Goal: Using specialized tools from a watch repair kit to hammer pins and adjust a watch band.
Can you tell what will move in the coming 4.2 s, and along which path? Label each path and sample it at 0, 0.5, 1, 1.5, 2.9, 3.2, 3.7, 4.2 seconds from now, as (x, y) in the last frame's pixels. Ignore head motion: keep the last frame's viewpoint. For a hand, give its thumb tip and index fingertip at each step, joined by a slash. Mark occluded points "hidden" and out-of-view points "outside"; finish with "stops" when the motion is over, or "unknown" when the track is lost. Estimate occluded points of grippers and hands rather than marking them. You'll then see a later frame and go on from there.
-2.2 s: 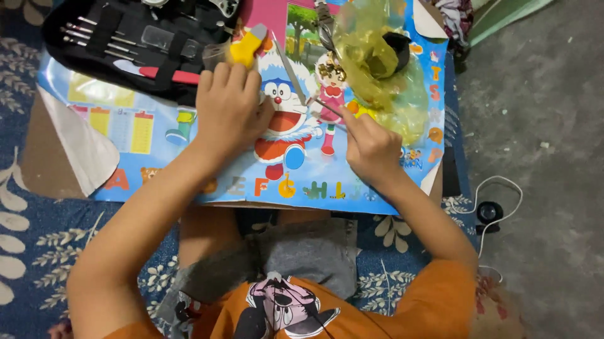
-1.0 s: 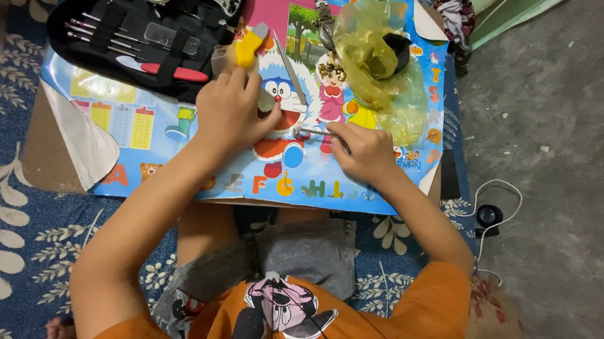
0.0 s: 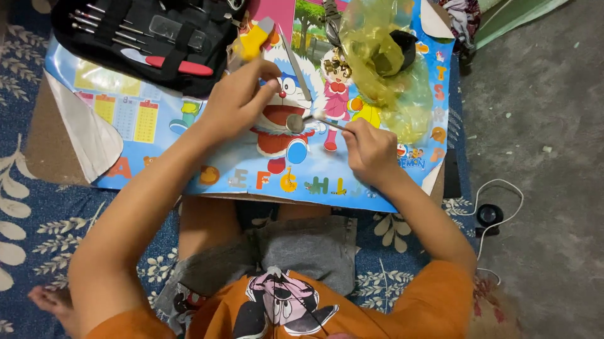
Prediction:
small watchmaker's hammer with white tip: (329, 122) (316, 128) (317, 125) (315, 122) (314, 127) (320, 134) (312, 127) (314, 127)
left hand: (274, 88)/(279, 79) (297, 145)/(303, 90) (292, 131)/(297, 84) (269, 94)/(293, 59) (279, 98)/(291, 67) (279, 100)/(289, 68) stops
right hand: (343, 130)/(343, 133) (336, 131)/(336, 132) (336, 129)/(329, 120) (342, 132)/(332, 119) (343, 135)/(329, 120) (343, 139)/(328, 121) (342, 134)/(329, 122) (339, 132)/(329, 116)

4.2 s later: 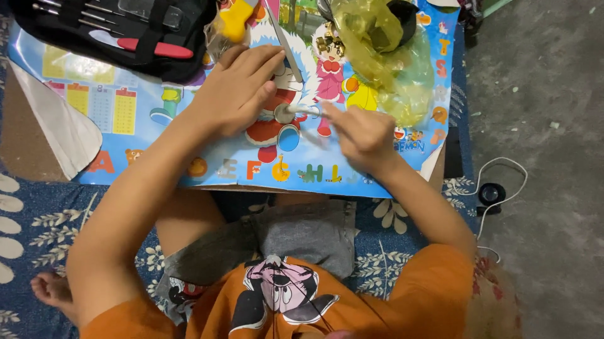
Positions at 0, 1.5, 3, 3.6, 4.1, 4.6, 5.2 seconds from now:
small watchmaker's hammer with white tip: (309, 111) (300, 119) (306, 127) (300, 128) (301, 126) (299, 119) (295, 128)
right hand: (336, 116)/(325, 99) (327, 130)/(313, 116) (332, 128)/(316, 114) (325, 129)/(316, 117) (330, 129)/(316, 116) (325, 126)/(313, 112) (324, 128)/(313, 116)

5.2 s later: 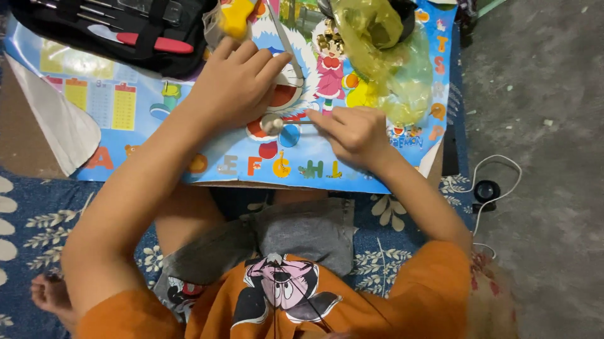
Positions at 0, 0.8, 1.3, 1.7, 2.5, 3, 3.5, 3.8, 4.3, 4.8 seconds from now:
left hand: (275, 73)/(284, 52) (273, 74)/(283, 52) (275, 77)/(280, 60) (276, 79)/(275, 69) (275, 80)/(276, 68) (277, 82)/(275, 70) (277, 93)/(275, 79) (191, 108)/(183, 104) (156, 86)/(159, 81) (163, 89)/(166, 73)

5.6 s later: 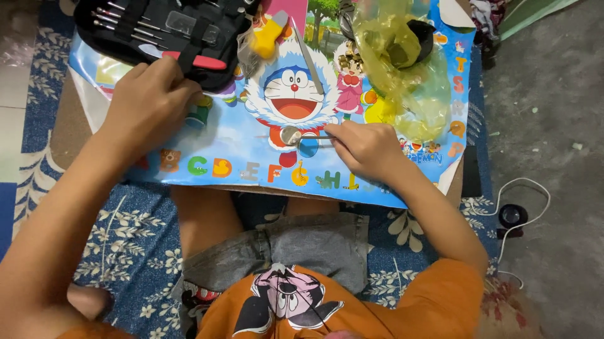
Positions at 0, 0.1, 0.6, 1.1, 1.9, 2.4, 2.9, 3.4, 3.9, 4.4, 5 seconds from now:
left hand: (195, 90)/(191, 89) (198, 80)/(192, 82) (248, 19)/(244, 14) (239, 23)/(240, 19) (280, 102)/(290, 101) (290, 107)/(283, 104) (274, 132)/(283, 116) (273, 150)/(289, 122) (275, 143)/(283, 123) stops
right hand: (337, 137)/(330, 128) (337, 137)/(329, 127) (338, 138)/(329, 127) (337, 137)/(329, 126) (329, 139)/(322, 118) (333, 135)/(324, 131) (337, 137)/(321, 130) (340, 142)/(327, 133) (345, 143)/(330, 131) (334, 135)/(347, 142) (335, 136)/(350, 143)

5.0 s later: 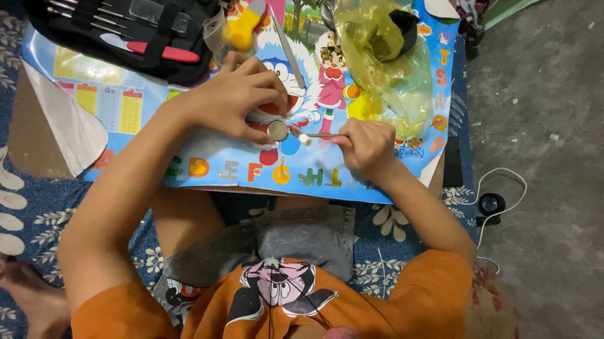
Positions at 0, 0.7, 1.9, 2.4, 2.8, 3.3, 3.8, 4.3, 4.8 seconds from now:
small watchmaker's hammer with white tip: (316, 137) (306, 131) (317, 131) (308, 129) (304, 134) (311, 140) (305, 135) (316, 139) (306, 141)
left hand: (268, 140)/(275, 115) (269, 141)/(276, 116) (276, 139)/(281, 108) (272, 129)/(259, 108) (250, 94)/(248, 88) (260, 103)/(252, 95) (254, 97)/(251, 92) (255, 98)/(253, 91) (258, 101)/(253, 96)

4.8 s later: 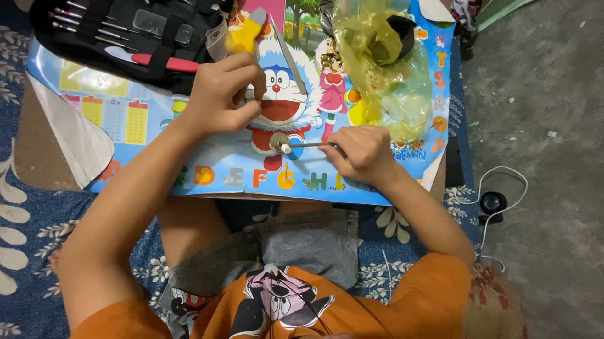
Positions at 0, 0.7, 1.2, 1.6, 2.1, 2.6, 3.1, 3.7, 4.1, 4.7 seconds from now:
small watchmaker's hammer with white tip: (305, 145) (306, 143) (341, 159) (312, 143) (335, 145) (328, 152) (344, 142) (327, 131) (317, 135) (313, 138)
small round metal disc: (278, 142) (278, 142) (278, 142) (280, 147) (276, 170) (278, 167) (314, 141) (300, 132) (289, 132) (291, 134)
left hand: (256, 106)/(252, 101) (257, 105)/(253, 101) (259, 105)/(254, 100) (260, 104)/(256, 99) (263, 113)/(263, 107) (273, 176)/(281, 146) (303, 157)/(307, 121) (297, 143)/(290, 115) (279, 148)/(294, 103) (276, 114)/(276, 50)
right hand: (325, 142)/(331, 145) (323, 141)/(330, 143) (336, 148)/(345, 151) (337, 140)/(342, 143) (347, 138)/(356, 143) (337, 146)/(340, 146) (349, 140)/(359, 140) (343, 133)/(348, 137) (343, 140)/(327, 127) (337, 145)/(326, 135)

